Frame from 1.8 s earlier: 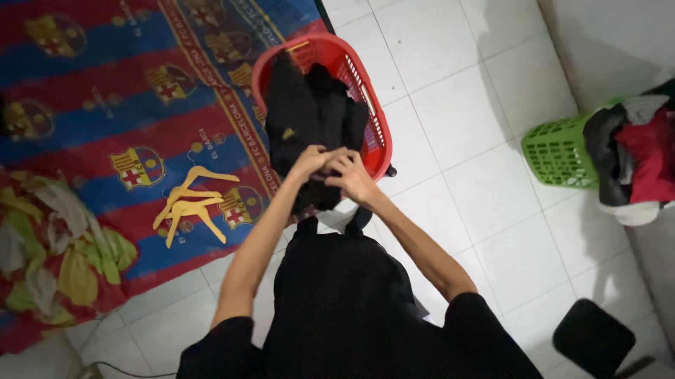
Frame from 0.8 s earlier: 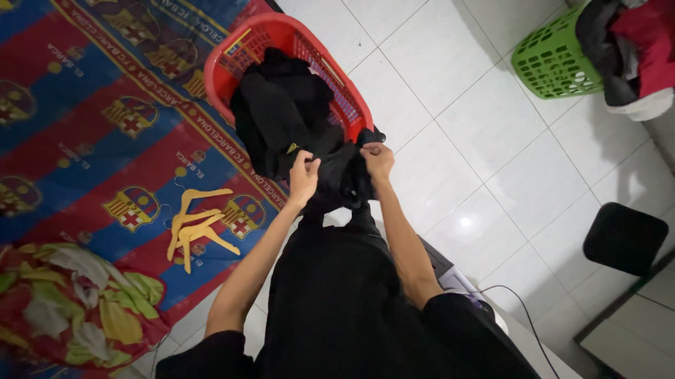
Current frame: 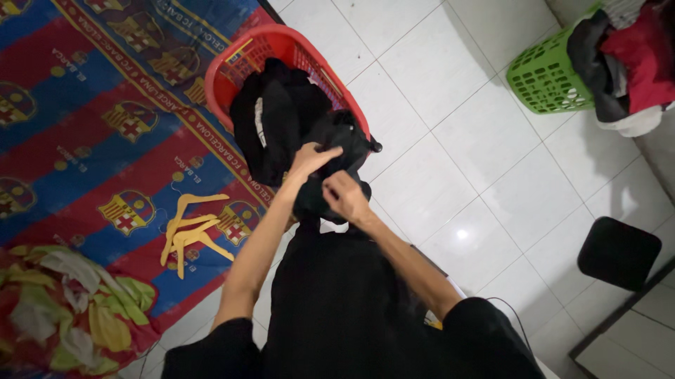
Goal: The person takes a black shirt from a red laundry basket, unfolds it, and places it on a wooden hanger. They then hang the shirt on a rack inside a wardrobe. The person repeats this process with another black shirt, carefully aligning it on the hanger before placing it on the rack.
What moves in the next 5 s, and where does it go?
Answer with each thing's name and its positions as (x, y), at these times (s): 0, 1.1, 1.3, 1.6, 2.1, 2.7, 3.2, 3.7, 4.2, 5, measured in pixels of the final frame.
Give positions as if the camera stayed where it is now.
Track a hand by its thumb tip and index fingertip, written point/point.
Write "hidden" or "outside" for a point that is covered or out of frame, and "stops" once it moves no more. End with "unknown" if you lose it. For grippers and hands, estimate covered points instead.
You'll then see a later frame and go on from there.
black shirt: (325, 158) (341, 165) (342, 162) (346, 175) (343, 177) (348, 173) (345, 183) (341, 205) (345, 202) (353, 199)
left hand: (333, 151)/(323, 152) (340, 154)/(339, 152) (353, 166)/(350, 161) (347, 154)/(347, 149) (357, 145)/(361, 140) (339, 123)/(345, 115) (345, 134)/(349, 123) (368, 163)/(373, 157) (373, 173)/(377, 162) (377, 153)/(382, 147)
right hand: (325, 187)/(326, 183) (381, 140)/(380, 145) (364, 144)/(363, 155) (363, 143)/(367, 150) (371, 152)/(368, 154) (425, 139)/(419, 131) (391, 153)/(388, 151) (383, 170)/(380, 172) (385, 171)/(385, 174) (392, 143)/(391, 148)

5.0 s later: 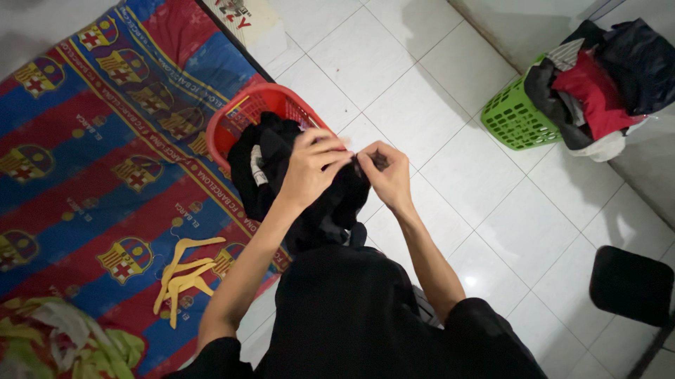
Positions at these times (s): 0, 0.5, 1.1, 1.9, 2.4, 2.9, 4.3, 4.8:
black shirt: (329, 205) (335, 192) (332, 168) (313, 166) (325, 178) (367, 164) (389, 201) (380, 155)
left hand: (345, 161)/(348, 154) (343, 160)/(348, 153) (305, 170)/(309, 165) (327, 121)/(329, 118) (321, 141)/(324, 138) (328, 143)/(332, 139) (384, 174)/(384, 152) (400, 96)/(413, 84)
right hand: (360, 156)/(360, 161) (363, 131)/(361, 134) (449, 75)/(447, 77) (363, 150)/(366, 118) (358, 136)/(357, 133) (432, 121)/(436, 116) (428, 187)/(430, 184) (406, 232)/(407, 225)

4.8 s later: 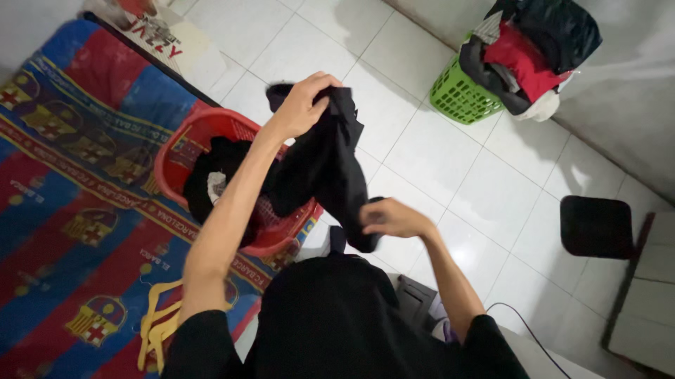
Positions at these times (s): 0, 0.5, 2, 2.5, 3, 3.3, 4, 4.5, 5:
black shirt: (322, 163) (293, 158) (301, 89) (253, 121) (296, 137) (328, 96) (298, 130) (245, 213) (244, 195)
left hand: (327, 103)/(336, 90) (300, 127)/(321, 119) unknown
right hand: (364, 233)/(365, 226) (336, 145)/(334, 119) (412, 101)/(411, 92) (334, 173)/(323, 140) (416, 93)/(420, 88) (472, 38)/(478, 35) (421, 67)/(423, 66) (299, 117)/(299, 110) (247, 121)/(242, 116)

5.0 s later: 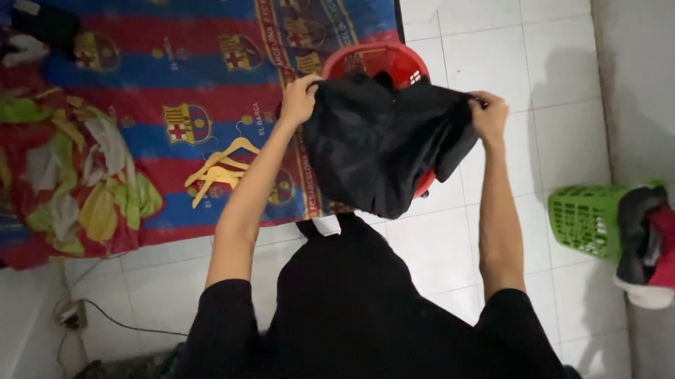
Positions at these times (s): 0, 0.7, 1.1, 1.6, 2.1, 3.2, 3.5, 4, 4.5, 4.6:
black shirt: (378, 139) (362, 129) (362, 129) (362, 129) (362, 129) (363, 149) (366, 146) (365, 161) (368, 158) (371, 155)
wooden hanger: (241, 143) (241, 143) (241, 143) (241, 143) (256, 140) (428, 108) (461, 151) (439, 155) (424, 162) (430, 168)
left hand: (315, 84)/(321, 76) (263, 178)/(266, 177) (218, 199)/(222, 202) (202, 169)/(206, 174) (213, 164)/(219, 170) (341, 75)/(340, 71) (331, 95)/(331, 93) (354, 122)/(344, 111) (356, 126)/(351, 124) (355, 124)/(352, 120)
right hand: (470, 98)/(470, 91) (343, 143)/(340, 143) (263, 175)/(259, 175) (244, 153)/(248, 144) (245, 146)/(247, 138) (422, 103)/(428, 96) (446, 136)/(452, 136) (415, 144)/(425, 140) (411, 145)/(419, 147) (416, 152)/(423, 155)

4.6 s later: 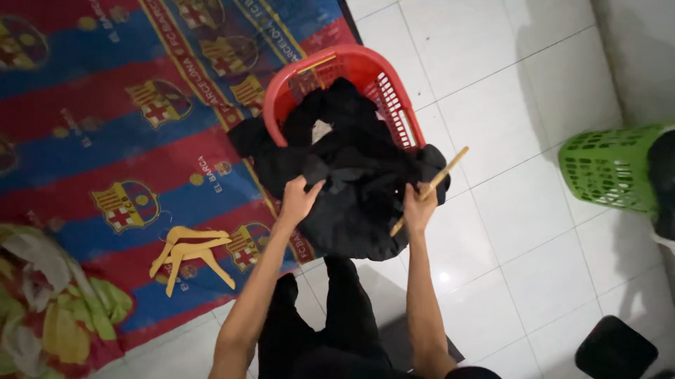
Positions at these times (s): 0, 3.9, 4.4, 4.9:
black shirt: (353, 195) (511, 220) (423, 235) (441, 254)
wooden hanger: (427, 189) outside (570, 305) (598, 342)
right hand: (408, 186)/(417, 188) outside (528, 305)/(547, 308) (538, 341)/(563, 350)

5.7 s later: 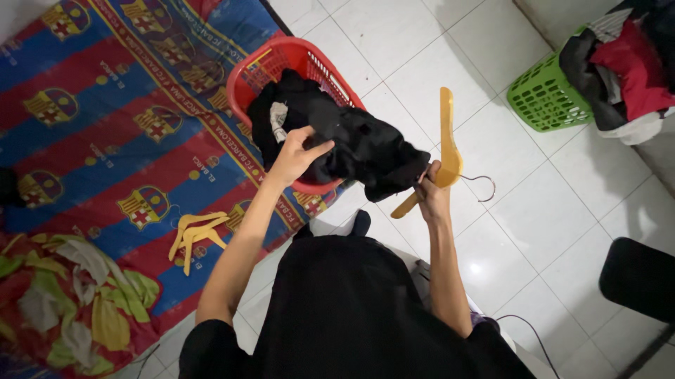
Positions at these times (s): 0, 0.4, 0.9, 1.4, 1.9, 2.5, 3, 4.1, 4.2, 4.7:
black shirt: (359, 147) (350, 143) (339, 140) (336, 137) (343, 137) (342, 136) (349, 141) (362, 145) (362, 144) (403, 129)
wooden hanger: (450, 163) (485, 129) (430, 121) (390, 145) (415, 148) (404, 149) (419, 145) (414, 110) (412, 105) (482, 71)
left hand: (333, 144)/(333, 138) (342, 127)/(337, 122) (322, 115)/(326, 107) (325, 107)/(321, 104) (321, 105)/(330, 81) (321, 96)/(329, 73) (326, 99)/(334, 80) (334, 107)/(334, 89) (325, 109)/(324, 89) (375, 78)/(367, 49)
right hand: (421, 177)/(433, 177) (472, 137)/(455, 139) (402, 139)/(405, 126) (372, 157)/(377, 147) (400, 158)/(402, 151) (391, 162)/(395, 150) (406, 158)/(412, 149) (405, 120)/(410, 104) (405, 116)/(411, 99) (471, 88)/(487, 67)

